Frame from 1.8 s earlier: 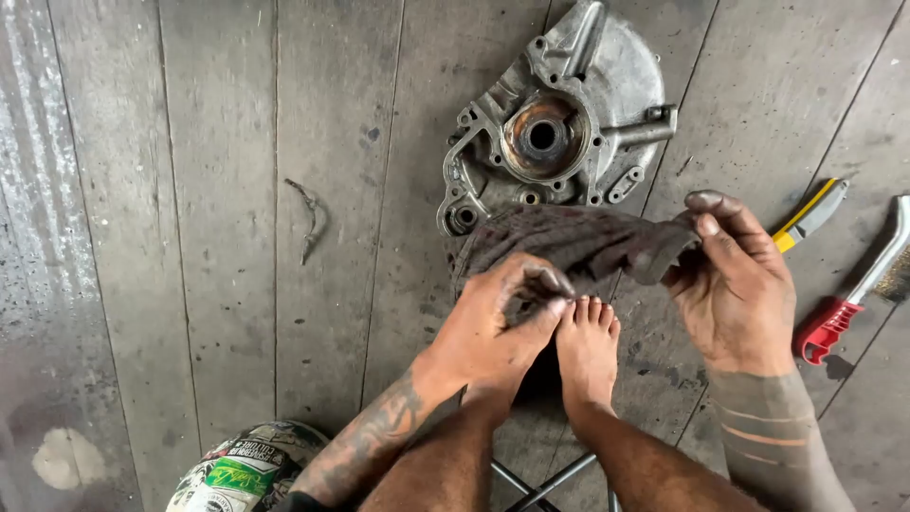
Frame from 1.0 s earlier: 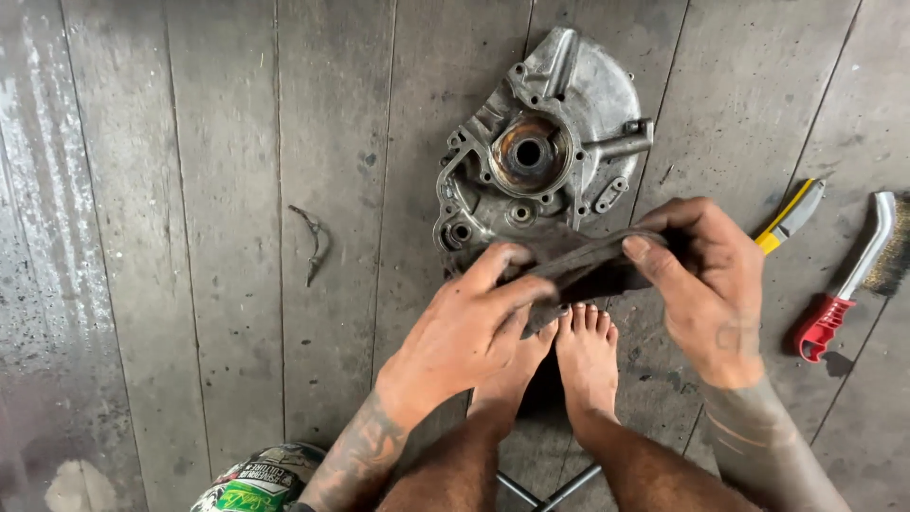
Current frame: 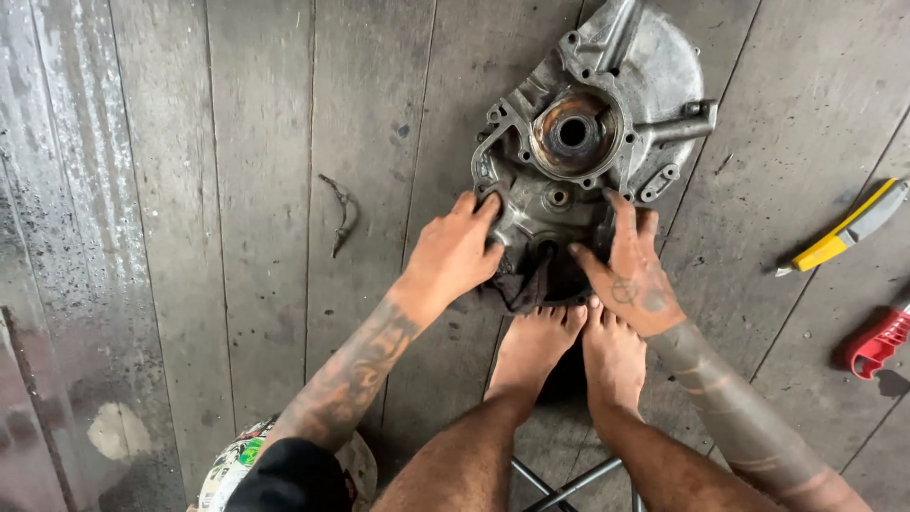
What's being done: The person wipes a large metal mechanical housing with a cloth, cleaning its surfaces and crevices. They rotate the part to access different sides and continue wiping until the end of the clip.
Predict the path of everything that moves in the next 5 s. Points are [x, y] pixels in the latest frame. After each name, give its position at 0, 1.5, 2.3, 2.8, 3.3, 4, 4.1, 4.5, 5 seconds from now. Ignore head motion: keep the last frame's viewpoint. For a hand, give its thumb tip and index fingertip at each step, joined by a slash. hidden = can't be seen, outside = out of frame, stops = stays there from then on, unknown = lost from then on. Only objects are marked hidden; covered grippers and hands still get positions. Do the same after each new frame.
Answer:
dark grey cloth rag: [523, 289] [521, 298] [519, 301] [515, 300] [519, 297] [522, 299] [522, 302] [485, 271] [503, 248]
metal engine housing: [583, 156] [569, 167] [571, 166] [568, 166] [568, 162] [571, 165] [570, 169] stops
left hand: [495, 248]/[495, 202] [503, 225]/[491, 195] [505, 241]/[489, 197] [512, 222]/[490, 190] [511, 220]/[485, 186] [512, 247]/[502, 208] [513, 254]/[504, 218] [478, 266]/[470, 262] [543, 276]/[508, 249]
right hand: [570, 245]/[606, 186] [582, 261]/[598, 197] [594, 252]/[603, 206] [587, 257]/[601, 202] [588, 243]/[605, 204] [583, 250]/[602, 197] [587, 253]/[605, 203] stops

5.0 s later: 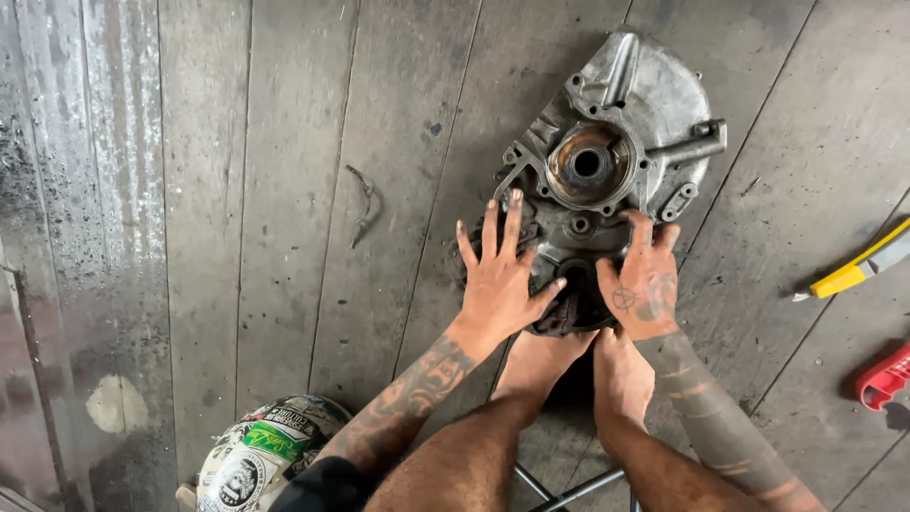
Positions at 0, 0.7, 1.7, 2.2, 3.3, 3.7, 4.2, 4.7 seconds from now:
dark grey cloth rag: [526, 249] [529, 296] [458, 247] [456, 257] [461, 259] [465, 257] [468, 275] [475, 270]
metal engine housing: [596, 182] [596, 176] [595, 184] [599, 181] [591, 188] [590, 185] [587, 200] [590, 193]
left hand: [564, 278]/[530, 250] [575, 220]/[517, 211] [561, 191]/[525, 183] [575, 211]/[518, 184] [558, 300]/[531, 264] [567, 291]/[543, 250] [542, 314]/[562, 299] [543, 338]/[534, 310]
right hand: [611, 263]/[625, 215] [596, 253]/[615, 216] [588, 270]/[612, 225] [595, 273]/[612, 230] [596, 283]/[612, 232] [591, 278]/[606, 231] [591, 281]/[605, 234] [600, 279]/[611, 232]

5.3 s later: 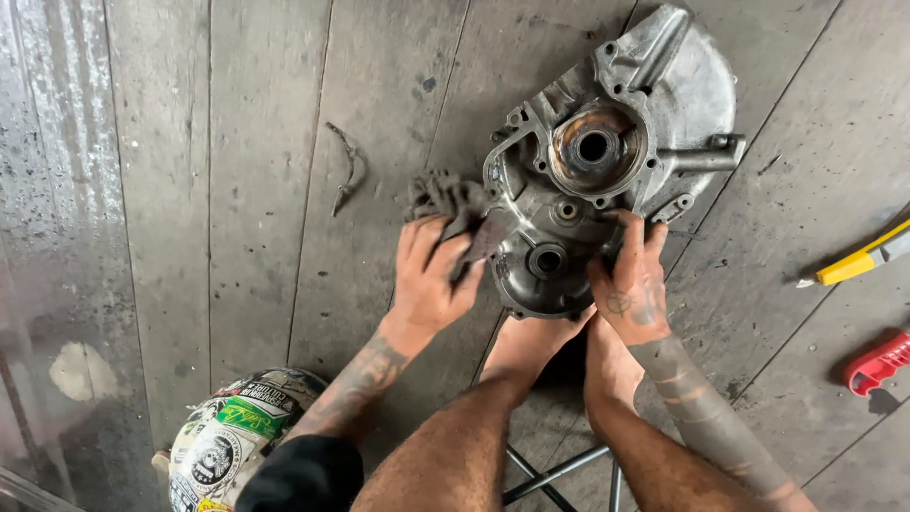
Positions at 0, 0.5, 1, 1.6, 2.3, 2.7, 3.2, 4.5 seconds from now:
dark grey cloth rag: [455, 206] [467, 212] [489, 278] [448, 266] [484, 279] [451, 256] [438, 254] [438, 231]
metal engine housing: [600, 165] [599, 166] [596, 171] [597, 171] [597, 142] [598, 142] [595, 139] [590, 145]
left hand: [478, 261]/[471, 240] [500, 279]/[499, 273] [477, 300]/[489, 276] [521, 295]/[521, 287] [462, 253]/[500, 209] [513, 299]/[525, 279] [502, 265]/[522, 238] [489, 262]/[501, 232]
right hand: [598, 257]/[615, 213] [601, 259]/[613, 214] [601, 259]/[609, 215] [601, 257]/[609, 215] [580, 232]/[599, 195] [581, 232]/[600, 192] [579, 225]/[595, 187] [584, 241]/[597, 206]

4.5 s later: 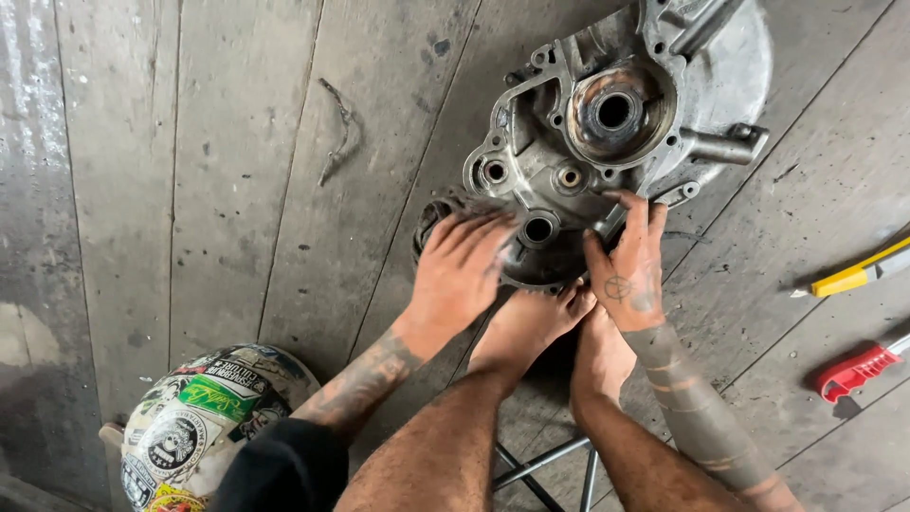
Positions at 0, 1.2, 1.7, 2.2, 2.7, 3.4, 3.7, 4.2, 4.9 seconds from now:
dark grey cloth rag: [448, 216] [460, 204] [477, 201] [442, 225] [457, 194] [473, 211] [468, 192] [462, 197] [465, 217]
metal engine housing: [614, 135] [622, 112] [625, 114] [628, 108] [627, 114] stops
left hand: [503, 254]/[517, 222] [498, 249]/[528, 216] [505, 259]/[519, 218] [538, 240]/[527, 165] [527, 262]/[532, 177] [517, 271]/[531, 233] [525, 258]/[532, 182] [527, 264]/[536, 163] [531, 275]/[541, 233]
right hand: [596, 237]/[613, 202] [587, 209]/[618, 172] [587, 209]/[614, 173] [586, 206]/[616, 170] [583, 214]/[614, 175] [585, 210]/[619, 171] [586, 212]/[616, 171] [590, 205]/[623, 166] [588, 209]/[633, 162]

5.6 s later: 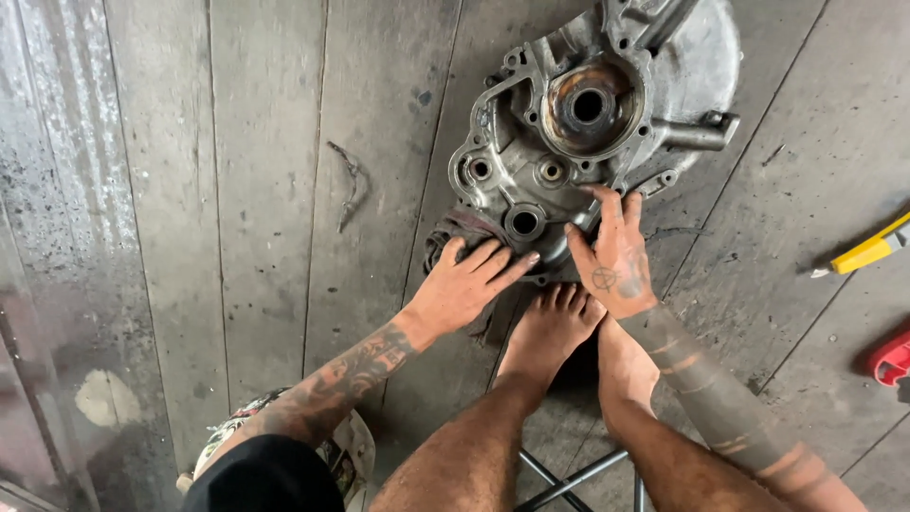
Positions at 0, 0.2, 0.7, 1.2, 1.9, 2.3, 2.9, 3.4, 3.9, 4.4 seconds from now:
dark grey cloth rag: [458, 233] [450, 238] [444, 241] [443, 224] [466, 269] [455, 267] [456, 257] [449, 250] [462, 261] [444, 255]
metal engine housing: [591, 132] [587, 130] [588, 129] [590, 127] [577, 150] [574, 149] [575, 150] [572, 152] [575, 146] [578, 155]
left hand: [500, 273]/[533, 254] [516, 276]/[540, 251] [514, 270]/[535, 247] [532, 242]/[508, 183] [548, 297]/[576, 260] [544, 295]/[570, 281] [563, 279]/[561, 226] [548, 270]/[564, 214] [565, 290]/[581, 227] [508, 281]/[543, 219]
right hand: [569, 214]/[594, 174] [568, 219]/[587, 179] [567, 223]/[583, 183] [568, 224]/[583, 186] [581, 230]/[592, 188] [582, 234]/[575, 220] [581, 235]/[580, 190] [578, 260]/[578, 191] [586, 228]/[575, 234] [599, 275]/[571, 237]

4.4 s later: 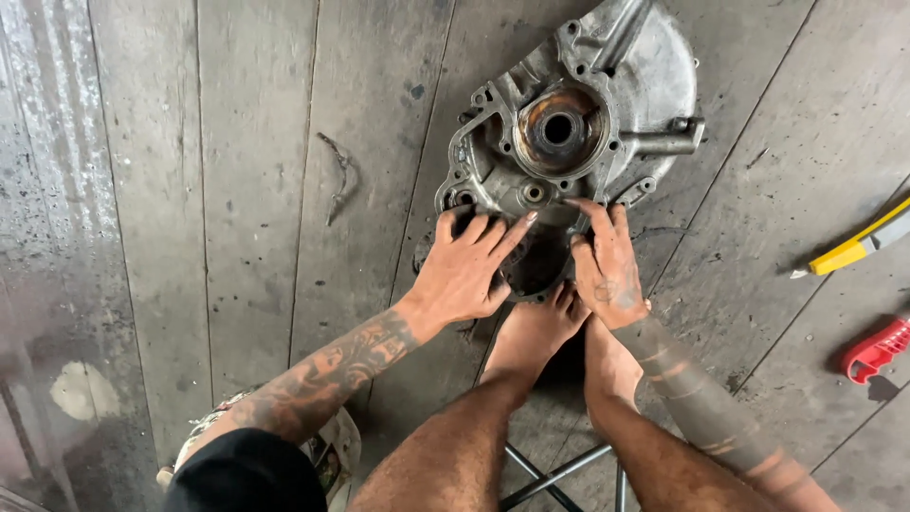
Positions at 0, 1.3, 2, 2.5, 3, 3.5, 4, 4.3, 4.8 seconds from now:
dark grey cloth rag: [434, 249] [453, 254] [460, 248] [458, 241] [472, 230] [468, 245] [463, 232] [456, 280] [771, 175]
metal engine housing: [567, 151] [556, 135] [564, 132] [565, 131] [566, 125] [576, 127] [574, 136] [563, 134] [546, 138]
left hand: [496, 276]/[532, 214] [558, 284]/[560, 209] [573, 220]/[576, 208] [544, 244]/[571, 189] [570, 202]/[591, 170] [564, 256]/[567, 180] [525, 236]/[510, 226] [545, 335]/[565, 323] [501, 198]/[418, 151]
right hand: [586, 270]/[560, 233] [577, 229]/[569, 185] [597, 217]/[597, 170] [592, 225]/[618, 169] [593, 216]/[616, 162] [592, 219]/[621, 169] [592, 224]/[617, 176] [538, 317]/[505, 281] [589, 304]/[597, 289]

